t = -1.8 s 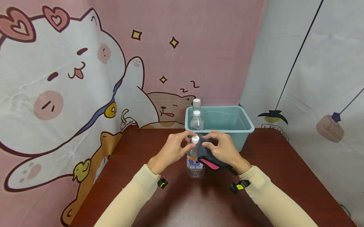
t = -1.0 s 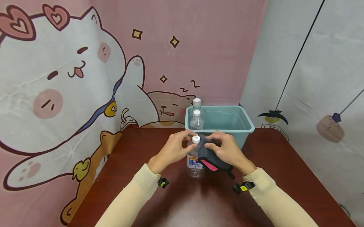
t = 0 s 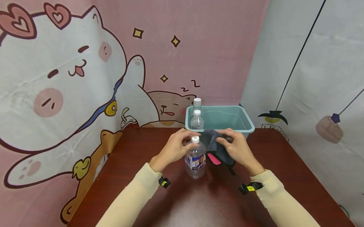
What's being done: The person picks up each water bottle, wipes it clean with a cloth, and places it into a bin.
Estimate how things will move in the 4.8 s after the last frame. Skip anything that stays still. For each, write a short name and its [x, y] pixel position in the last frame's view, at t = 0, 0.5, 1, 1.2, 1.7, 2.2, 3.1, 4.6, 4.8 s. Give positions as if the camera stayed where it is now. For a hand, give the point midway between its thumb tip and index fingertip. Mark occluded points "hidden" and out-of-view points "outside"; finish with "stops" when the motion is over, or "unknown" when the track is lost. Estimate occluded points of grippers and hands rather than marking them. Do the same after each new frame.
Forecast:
dark gray and pink cloth: [217, 149] [212, 152] [203, 155] [204, 156] [204, 158] [213, 172] [215, 178] [209, 157] [210, 157]
right hand: [219, 136] [209, 138] [206, 139] [205, 143] [204, 146] [209, 160] [208, 167] [204, 143] [204, 144]

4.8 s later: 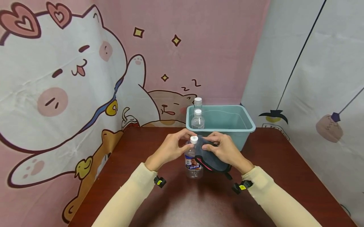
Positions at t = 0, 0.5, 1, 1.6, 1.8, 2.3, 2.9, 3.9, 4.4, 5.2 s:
dark gray and pink cloth: [210, 156] [214, 160] [216, 173] [216, 179] [217, 179] [216, 173] [214, 158] [212, 157] [215, 166] [217, 179]
right hand: [205, 143] [209, 147] [210, 161] [209, 167] [209, 166] [210, 159] [208, 145] [207, 144] [211, 153] [208, 168]

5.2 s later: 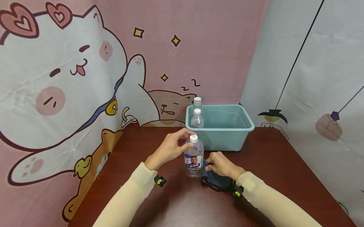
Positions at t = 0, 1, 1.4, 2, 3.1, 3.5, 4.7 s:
dark gray and pink cloth: [216, 178] [215, 169] [215, 161] [211, 154] [218, 151] [213, 153] [216, 172]
right hand: [208, 167] [209, 155] [209, 147] [204, 140] [214, 138] [209, 139] [210, 159]

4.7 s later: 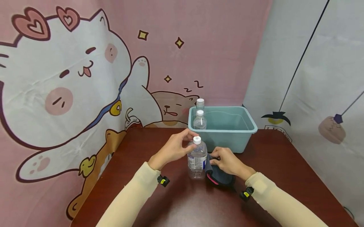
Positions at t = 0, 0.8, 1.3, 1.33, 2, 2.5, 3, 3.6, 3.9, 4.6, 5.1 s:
dark gray and pink cloth: [218, 173] [219, 179] [219, 175] [219, 174] [215, 156] [215, 156] [216, 159] [218, 171] [219, 178] [220, 177] [218, 166]
right hand: [212, 160] [212, 169] [212, 160] [212, 160] [208, 142] [208, 142] [212, 145] [213, 159] [212, 165] [212, 164] [213, 152]

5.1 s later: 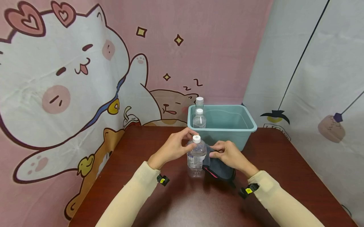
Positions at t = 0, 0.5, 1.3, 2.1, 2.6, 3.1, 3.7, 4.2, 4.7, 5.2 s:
dark gray and pink cloth: [218, 166] [215, 157] [216, 158] [218, 174] [219, 178] [218, 175] [218, 163] [216, 156] [216, 155] [221, 151]
right hand: [212, 151] [207, 142] [210, 143] [211, 161] [211, 169] [211, 162] [212, 148] [207, 141] [211, 141] [219, 137]

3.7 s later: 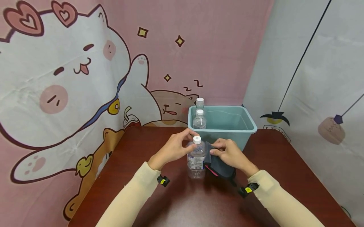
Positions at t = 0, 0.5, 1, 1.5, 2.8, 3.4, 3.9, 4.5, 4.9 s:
dark gray and pink cloth: [218, 164] [216, 157] [217, 156] [221, 152] [215, 160] [218, 179] [217, 179] [216, 167] [212, 156]
right hand: [212, 149] [208, 142] [212, 142] [220, 138] [212, 146] [210, 167] [209, 167] [211, 151] [206, 141]

